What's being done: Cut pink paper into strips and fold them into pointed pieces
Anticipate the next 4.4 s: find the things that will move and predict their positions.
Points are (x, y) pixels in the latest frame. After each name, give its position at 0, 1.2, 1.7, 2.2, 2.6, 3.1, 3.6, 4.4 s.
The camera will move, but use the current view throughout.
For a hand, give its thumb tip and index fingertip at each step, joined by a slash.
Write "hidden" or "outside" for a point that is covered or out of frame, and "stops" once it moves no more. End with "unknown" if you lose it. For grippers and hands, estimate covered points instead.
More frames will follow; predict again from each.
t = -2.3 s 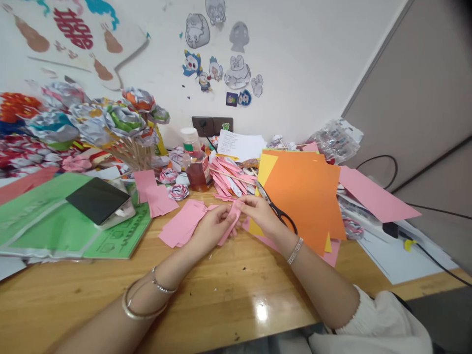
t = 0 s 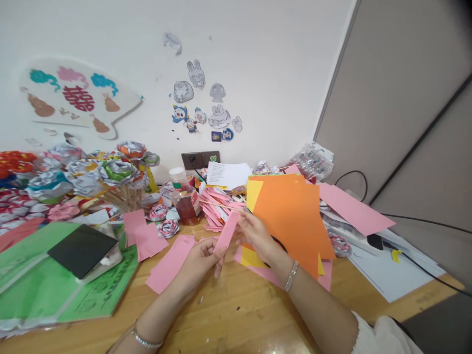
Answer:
pink paper strip: (226, 234) (216, 265) (218, 256) (217, 244) (215, 251) (217, 255) (217, 262) (218, 264)
left hand: (229, 246)/(222, 259) (232, 261)/(235, 271) (224, 241)/(227, 251) (223, 244)/(225, 249) (221, 241)/(214, 256) (220, 241)/(221, 252) stops
right hand: (236, 222)/(232, 224) (226, 236)/(234, 252) (224, 232)/(223, 244) (222, 234)/(221, 242) (222, 236)/(220, 242) (224, 233)/(224, 243) (220, 241)/(223, 243) (223, 236)/(226, 242)

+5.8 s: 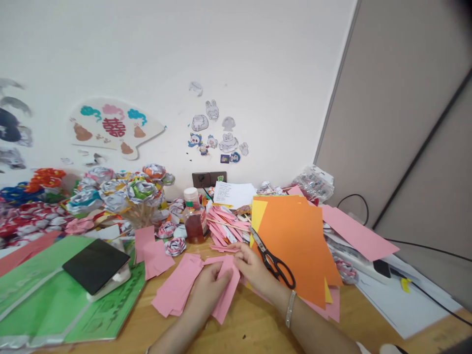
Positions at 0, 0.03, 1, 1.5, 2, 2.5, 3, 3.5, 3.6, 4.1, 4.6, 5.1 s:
pink paper strip: (228, 288) (228, 288) (238, 292) (236, 300) (233, 292) (233, 292) (227, 255) (232, 280) (231, 277) (229, 276) (229, 280) (225, 278)
left hand: (228, 269)/(226, 279) (228, 268)/(227, 278) (236, 264)/(237, 279) (238, 269)/(234, 282) (233, 262)/(236, 276) (232, 262)/(234, 274) (221, 255)/(217, 256) (234, 268)/(233, 263) (231, 266)/(232, 261) (226, 266)/(225, 274) (233, 263)/(228, 273) (227, 261)/(225, 269)
right hand: (233, 259)/(227, 250) (233, 260)/(227, 250) (233, 261)/(234, 267) (232, 267)/(232, 270) (232, 261)/(235, 263) (232, 260)/(231, 265) (239, 245)/(233, 252) (237, 260)/(239, 268) (237, 255)/(236, 265) (231, 256)/(232, 262) (229, 261)/(234, 263) (231, 256)/(232, 263)

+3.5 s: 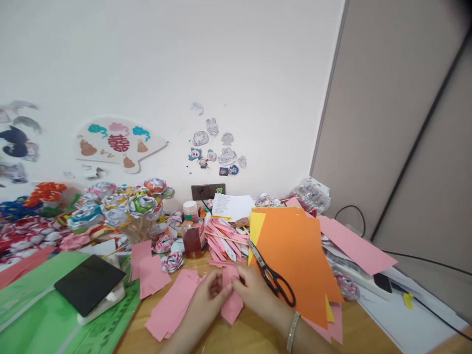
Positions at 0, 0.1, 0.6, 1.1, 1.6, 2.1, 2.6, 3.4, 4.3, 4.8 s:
pink paper strip: (231, 297) (230, 294) (228, 293) (227, 297) (223, 295) (224, 297) (228, 304) (231, 314) (233, 310) (235, 324)
left hand: (233, 284)/(232, 279) (230, 282)/(231, 277) (225, 282)/(224, 291) (232, 279)/(227, 289) (226, 276)/(224, 286) (226, 275)/(221, 289) (228, 273)/(230, 284) (230, 282)/(225, 291) (235, 289)/(227, 297) (235, 301)/(229, 280)
right hand: (236, 276)/(238, 284) (236, 270)/(235, 281) (230, 271)/(231, 278) (228, 276)/(233, 279) (230, 271)/(231, 279) (228, 274)/(233, 280) (229, 278)/(232, 283) (230, 286)/(235, 289) (231, 284)/(235, 287) (228, 291)/(229, 294)

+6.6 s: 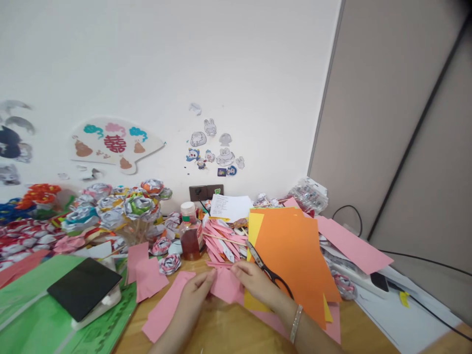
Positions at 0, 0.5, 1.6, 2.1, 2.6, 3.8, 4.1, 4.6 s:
pink paper strip: (226, 284) (222, 273) (224, 286) (226, 288) (226, 289) (232, 304) (232, 300) (227, 305)
left hand: (220, 270)/(214, 291) (215, 268)/(214, 264) (222, 277)/(223, 278) (226, 279)/(221, 289) (224, 279)/(225, 286) (232, 288)/(229, 305) (230, 287)/(218, 307) (231, 289)/(230, 301)
right hand: (231, 268)/(232, 281) (232, 267)/(230, 268) (231, 276)/(230, 281) (232, 278)/(231, 283) (233, 281)/(227, 280) (228, 291)/(229, 298) (234, 288)/(240, 293) (229, 278)/(233, 285)

